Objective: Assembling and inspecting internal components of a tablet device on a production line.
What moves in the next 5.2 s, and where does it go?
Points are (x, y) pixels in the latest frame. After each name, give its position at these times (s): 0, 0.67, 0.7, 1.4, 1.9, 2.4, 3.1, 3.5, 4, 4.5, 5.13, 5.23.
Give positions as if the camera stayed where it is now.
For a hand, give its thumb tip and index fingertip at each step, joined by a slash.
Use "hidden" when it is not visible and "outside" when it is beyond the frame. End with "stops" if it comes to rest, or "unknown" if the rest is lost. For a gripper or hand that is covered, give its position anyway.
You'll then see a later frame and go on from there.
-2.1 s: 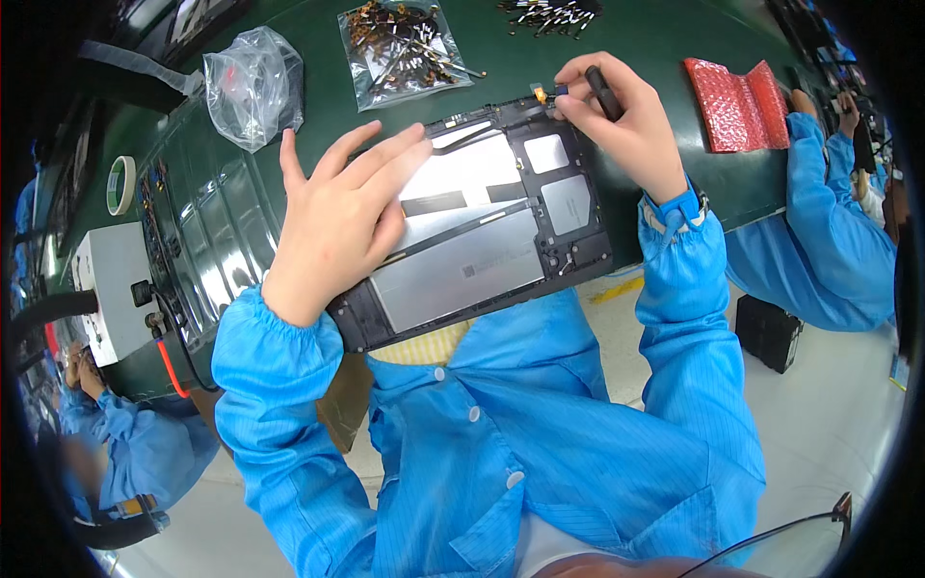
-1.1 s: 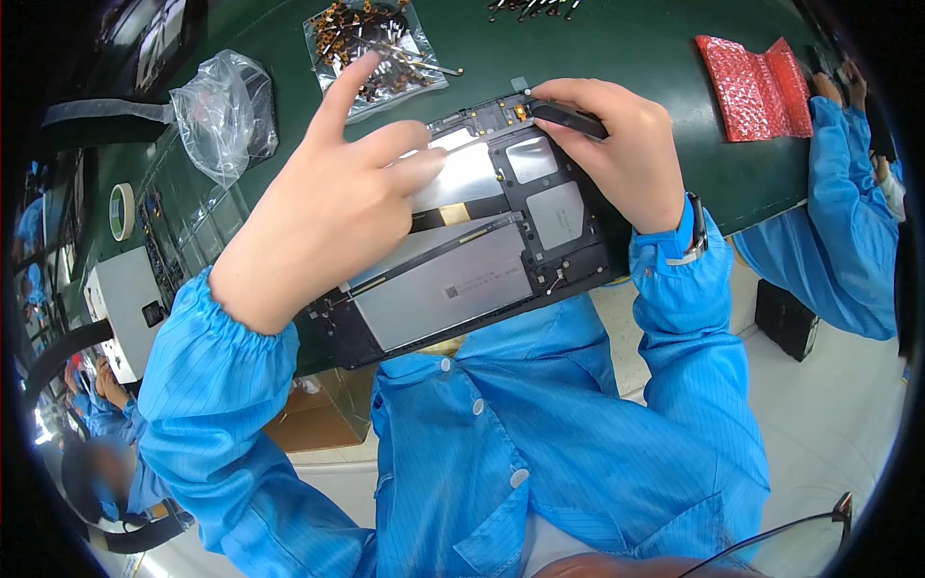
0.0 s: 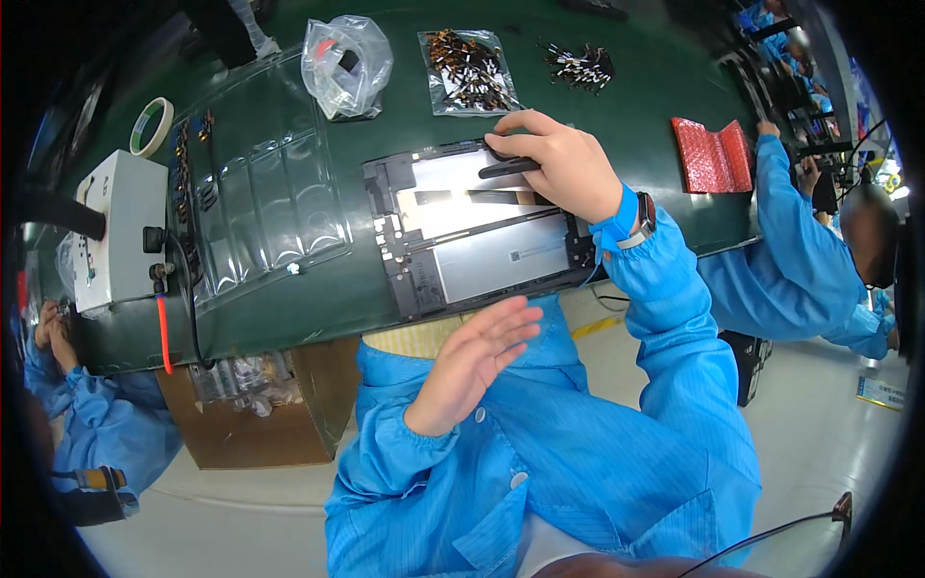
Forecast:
open tablet assembly: (477, 228) (503, 224) (508, 215) (542, 223) (525, 221) (482, 234) (511, 210) (635, 67) (635, 9) (624, 12) (607, 2) (607, 2)
black foam pad: (474, 236) (474, 236) (474, 236) (474, 236) (474, 236) (474, 236) (510, 211) (625, 71) (630, 15) (620, 15) (603, 6) (603, 6)
black tweezers: (509, 168) (518, 186) (551, 158) (577, 158) (596, 158) (505, 199) hidden hidden hidden hidden hidden (476, 191)
left hand: (507, 351)/(530, 307) (533, 283)/(533, 255) (548, 283)/(544, 255) (601, 309)/(651, 266) (593, 309)/(585, 269) (464, 379)/(445, 319) (402, 307)/(372, 253) (539, 91)/(524, 65) (551, 141)/(567, 118) (558, 142)/(568, 125) (321, 38)/(339, 4) (168, 27)/(169, 10)
right hand: (531, 163)/(491, 141) (562, 167)/(525, 136) (573, 161)/(538, 123) (811, 144)/(812, 132) (600, 158)/(561, 112) (541, 193)/(500, 154) (638, 224)/(631, 194) (657, 111)/(659, 123) (644, 18)/(646, 27) (639, 25)/(635, 37) (520, 130)/(510, 113) (507, 165)/(494, 146)

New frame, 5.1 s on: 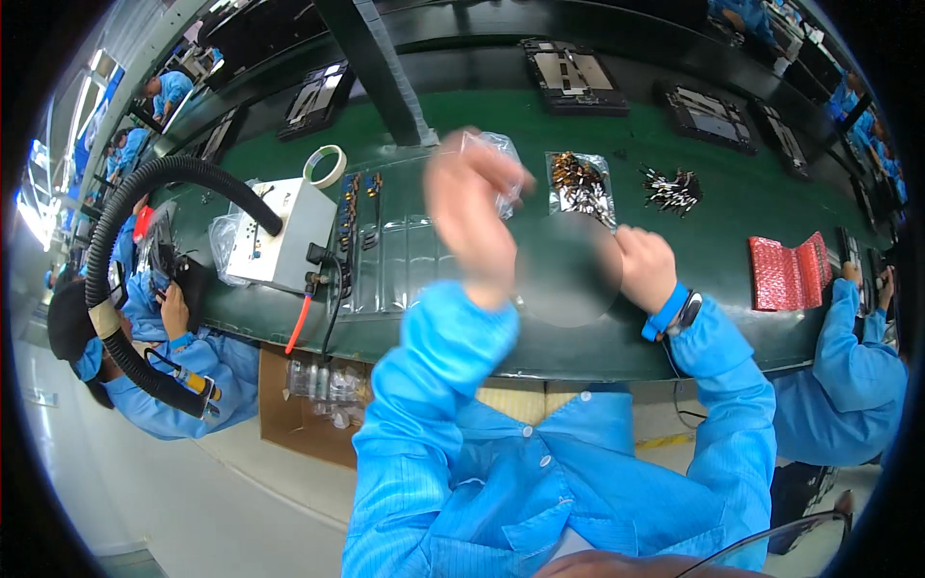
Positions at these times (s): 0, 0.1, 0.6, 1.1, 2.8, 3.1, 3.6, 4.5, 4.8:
open tablet assembly: (315, 98) (315, 98) (300, 107) (280, 104) (591, 310) (575, 311) stops
black foam pad: hidden hidden (302, 114) (285, 112) (585, 317) (564, 318) stops
black tweezers: hidden (568, 295) (574, 324) (581, 318) (710, 315) (718, 305) (517, 157) (527, 175) (539, 153)
left hand: (467, 172)/(480, 147) (346, 108)/(345, 91) (298, 122)/(298, 125) (283, 104)/(279, 112) (500, 407)/(482, 340) (482, 317)/(486, 306) (525, 234)/(513, 202) (521, 233)/(514, 202) (520, 225)/(511, 195)
right hand: (611, 249)/(604, 234) (597, 277)/(588, 260) (589, 303)/(569, 285) (588, 299)/(574, 282) (683, 314)/(680, 297) (699, 292)/(693, 284) (487, 168)/(487, 165) (511, 185)/(505, 171) (516, 163)/(513, 149)

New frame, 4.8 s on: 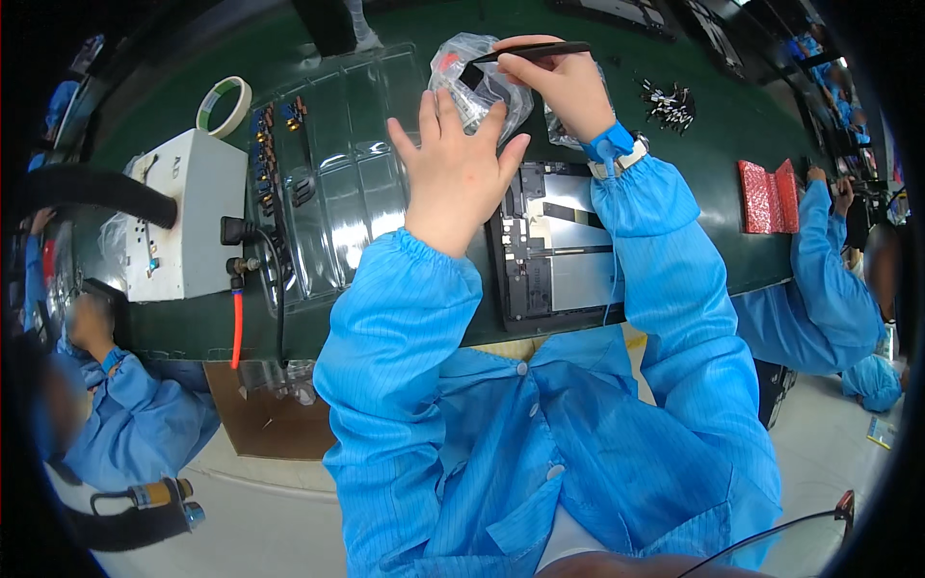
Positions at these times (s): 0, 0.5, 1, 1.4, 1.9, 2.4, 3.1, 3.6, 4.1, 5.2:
open tablet assembly: (581, 240) (581, 240) (581, 240) (581, 240) (581, 240) (581, 240) (582, 253) (583, 254) (583, 255) (595, 253)
black tweezers: (535, 52) (616, 354) (614, 388) (328, 398) (312, 491) (696, 181) (649, 184) (653, 187) (647, 179) (562, 285)
left hand: (513, 139)/(495, 102) (470, 233)/(538, 147) unknown
right hand: (504, 63)/(496, 47) (613, 345)/(596, 327) (607, 380)/(592, 369) (317, 412)/(302, 405) (301, 491)/(279, 495) (660, 183)/(655, 163) (621, 192)/(614, 174) (627, 195)/(617, 176) (625, 188)/(617, 171) (584, 249)/(581, 239)

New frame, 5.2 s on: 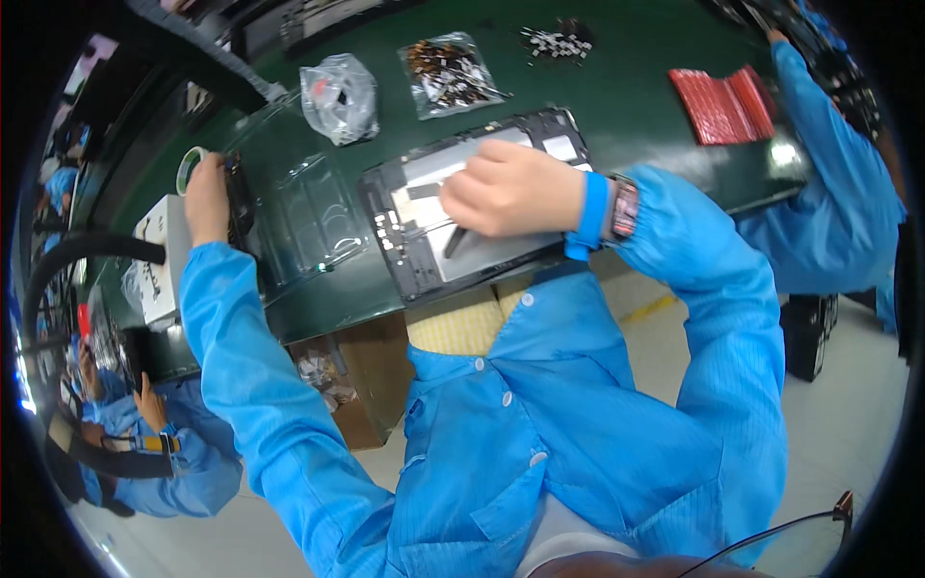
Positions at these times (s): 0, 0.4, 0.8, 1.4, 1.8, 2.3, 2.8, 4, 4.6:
black tweezers: (455, 240) (447, 266) (508, 197) (489, 282) (460, 318) (465, 300) (478, 294) (555, 266) (508, 146)
black flex cable: hidden hidden (468, 261) (430, 208) (388, 299) (397, 276) (411, 280) hidden (494, 130)
left hand: (220, 165)/(220, 159) (181, 234)/(166, 224) (474, 316)/(482, 310) (414, 272)/(417, 241) (337, 318)/(335, 304) (274, 397)/(271, 401) (365, 289)/(326, 266) (302, 286)/(296, 280) (361, 216)/(362, 164)
right hand: (473, 201)/(460, 192) (451, 223)/(439, 214) (446, 246)/(428, 238) (443, 271)/(423, 243) (423, 316)/(402, 298) (433, 318)/(410, 304) (434, 316)/(415, 313) (494, 251)/(489, 242) (519, 126)/(505, 112)

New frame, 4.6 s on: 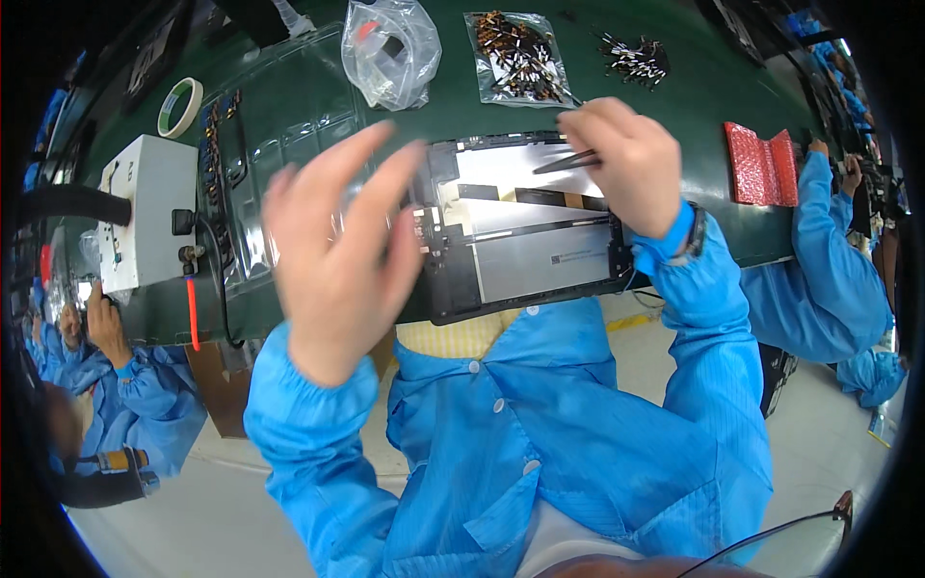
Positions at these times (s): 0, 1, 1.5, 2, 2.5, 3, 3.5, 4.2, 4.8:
open tablet assembly: (523, 224) (522, 226) (527, 224) (524, 223) (532, 223) (527, 227) (505, 223) (534, 208) (616, 189)
black tweezers: (568, 162) (653, 175) (669, 150) (652, 152) (636, 157) (642, 153) (544, 162) (575, 154) hidden
black flex cable: (556, 140) (582, 158) (576, 156) (572, 158) (580, 152) (592, 155) hidden hidden hidden
left hand: (391, 216)/(413, 154) (504, 187)/(560, 126) (478, 182)/(531, 150) (490, 179)/(519, 155) (510, 175)/(513, 172) (533, 170)/(551, 166) (528, 344)/(556, 301) (557, 265)/(558, 234) (625, 296)/(692, 244)
right hand: (583, 143)/(576, 124) (645, 167)/(635, 140) (630, 152)/(626, 135) (621, 154)/(637, 125) (618, 159)/(640, 122) (622, 146)/(644, 111) (566, 154)/(532, 125) (598, 161)/(551, 139) (588, 143)/(570, 81)

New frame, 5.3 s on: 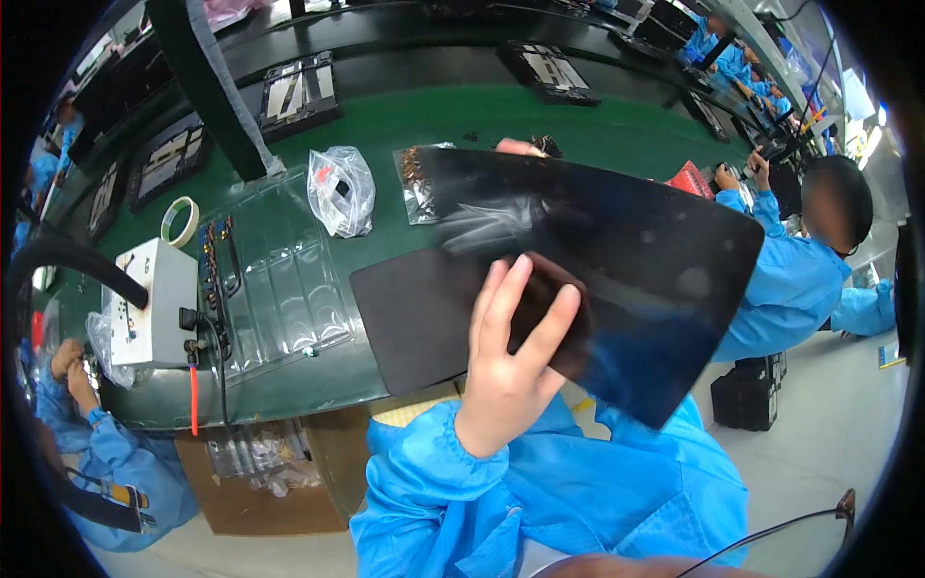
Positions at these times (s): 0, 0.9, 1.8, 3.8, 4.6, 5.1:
open tablet assembly: (593, 267) (465, 314) (401, 78) (338, 92) stops
open tablet assembly: (169, 159) (169, 159) (169, 159) (152, 124) (490, 360) (463, 297)
black foam pad: (462, 311) (462, 317) (401, 84) (337, 98) stops
black foam pad: hidden hidden hidden (152, 140) (464, 324) (460, 286)
black tweezers: hidden (570, 307) (469, 54) (491, 287) (604, 257) (560, 247)
left hand: (550, 336)/(574, 289) (421, 415)/(382, 379) unknown
right hand: (550, 175)/(499, 149) (561, 305)/(556, 277) (458, 59)/(463, 69) (468, 275)/(454, 268) (586, 268)/(546, 256) (538, 260)/(538, 254)

